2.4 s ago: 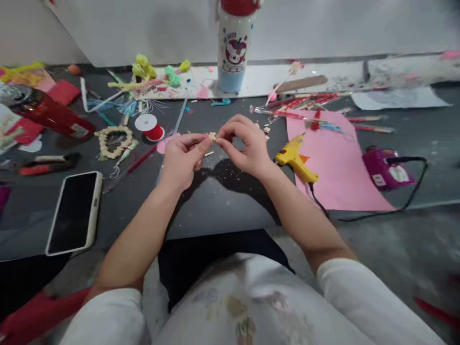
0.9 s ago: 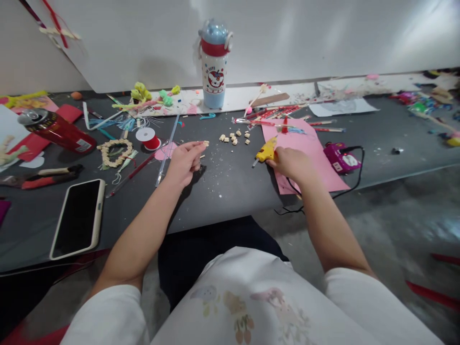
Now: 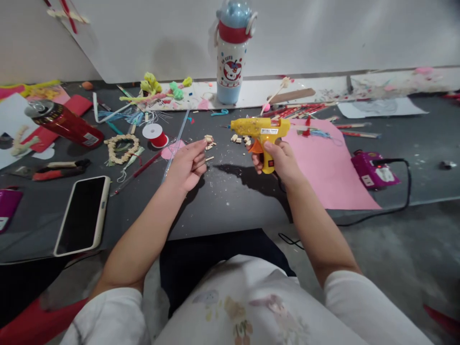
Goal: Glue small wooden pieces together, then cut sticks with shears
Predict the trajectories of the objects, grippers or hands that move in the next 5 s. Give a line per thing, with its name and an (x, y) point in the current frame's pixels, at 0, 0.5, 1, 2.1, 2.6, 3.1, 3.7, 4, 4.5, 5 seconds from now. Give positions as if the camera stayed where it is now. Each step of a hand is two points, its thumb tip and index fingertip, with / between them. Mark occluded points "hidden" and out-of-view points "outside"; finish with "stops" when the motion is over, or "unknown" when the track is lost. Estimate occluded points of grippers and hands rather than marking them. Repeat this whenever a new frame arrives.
yellow hot glue gun: (263, 132) (249, 134) (251, 135) (251, 137) (251, 137) (252, 137) (252, 137) (253, 137) (254, 136) (265, 129)
right hand: (261, 142)/(253, 154) (256, 152)/(250, 163) (256, 151)/(251, 164) (256, 150)/(253, 165) (256, 150)/(254, 167) (256, 151)/(254, 167) (257, 149)/(255, 166) (256, 149)/(254, 166) (258, 148)/(255, 164) (266, 144)/(257, 150)

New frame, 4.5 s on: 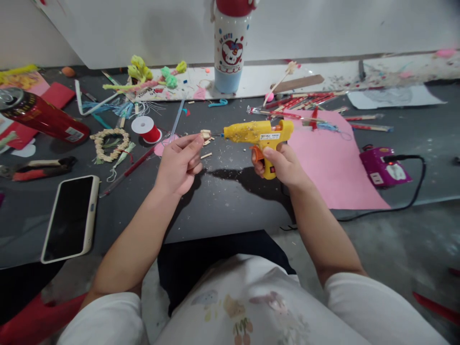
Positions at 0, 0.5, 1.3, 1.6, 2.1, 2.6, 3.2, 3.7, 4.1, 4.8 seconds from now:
yellow hot glue gun: (262, 135) (276, 126) (282, 154) (277, 157) (285, 157) stops
small bundle of glued wooden pieces: (205, 133) (203, 132) (202, 132) (201, 130) (197, 129) (197, 129) (206, 135) (215, 140) (215, 141) (216, 144)
tiny wooden stick piece: hidden hidden hidden hidden hidden (214, 134) (220, 141) (221, 141) (221, 143) (219, 146)
left hand: (208, 134)/(206, 139) (202, 131)/(208, 136) (202, 132)/(207, 135) (202, 131)/(204, 135) (199, 131)/(200, 134) (200, 130)/(201, 135) (209, 137)/(207, 140) (215, 142)/(214, 144) (216, 142)/(214, 149) (215, 144)/(215, 144)
right hand: (262, 146)/(257, 162) (271, 141)/(260, 147) (281, 162)/(291, 154) (274, 155)/(279, 151) (215, 133)/(212, 136) (215, 135)/(215, 136) (220, 144)/(221, 140) (225, 145)/(217, 134) (223, 146)/(218, 134) (225, 147)/(221, 136)

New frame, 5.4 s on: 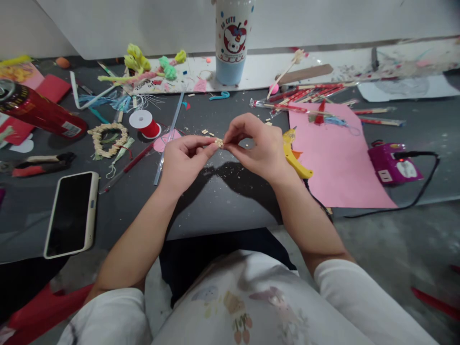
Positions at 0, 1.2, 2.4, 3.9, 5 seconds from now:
right hand: (224, 145)/(227, 139) (222, 150)/(222, 144) (219, 148)/(219, 143) (223, 145)/(216, 142) (218, 144)/(215, 139)

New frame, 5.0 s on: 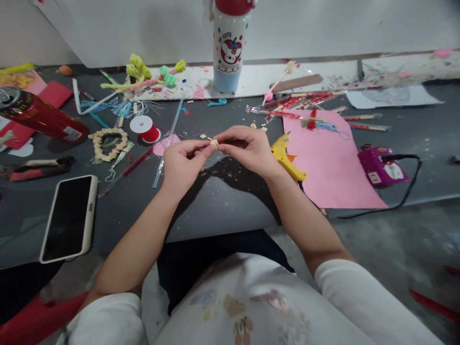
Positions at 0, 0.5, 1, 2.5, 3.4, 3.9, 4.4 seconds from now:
small bundle of glued wooden pieces: (214, 143) (215, 143) (216, 145) (215, 148) (214, 147) (249, 123) (253, 126)
left hand: (216, 146)/(213, 144) (214, 147)/(214, 144) (212, 151)/(215, 147) (213, 152)/(214, 150) (209, 151)/(213, 148) (206, 153)/(208, 152) (203, 152)/(206, 153)
right hand: (216, 148)/(213, 143) (215, 150)/(214, 142) (215, 150)/(214, 146) (218, 149)/(219, 151) (213, 149)/(209, 148) (252, 125)/(247, 125) (264, 125)/(254, 121)

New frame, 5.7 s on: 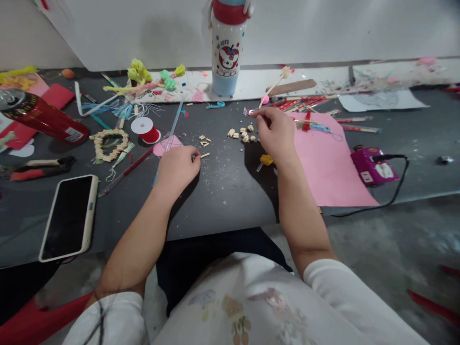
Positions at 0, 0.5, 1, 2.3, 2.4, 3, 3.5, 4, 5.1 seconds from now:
left hand: (198, 158)/(199, 158) (198, 159)/(200, 160) (198, 159)/(199, 159) (164, 147)/(167, 149) (163, 149)/(167, 149) (168, 152)/(173, 144) (170, 152)/(176, 146) (175, 152)/(181, 148) (177, 152)/(183, 150)
right hand: (259, 114)/(250, 116) (246, 129)/(236, 130) (241, 132)/(232, 135) (264, 112)/(256, 115) (266, 109)/(258, 113) (286, 93)/(273, 98) (289, 92)/(274, 94) (269, 121)/(263, 125) (268, 130)/(261, 130)

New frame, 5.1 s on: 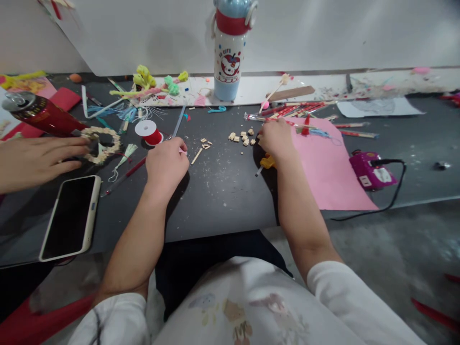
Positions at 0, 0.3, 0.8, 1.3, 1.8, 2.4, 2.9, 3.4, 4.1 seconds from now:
left hand: (179, 154)/(185, 153) (180, 154)/(185, 153) (181, 152)/(186, 153) (182, 152)/(186, 152) (182, 152)/(186, 152) (183, 152)/(187, 152) (190, 155)/(193, 155) (196, 160)/(201, 158) (201, 159)/(205, 157)
right hand: (268, 134)/(261, 134) (266, 134)/(259, 134) (262, 132)/(256, 135) (254, 136)/(246, 138) (254, 136)/(249, 137) (254, 130)/(250, 131) (222, 161)/(219, 161) (227, 155)/(220, 155) (218, 158)/(218, 161)

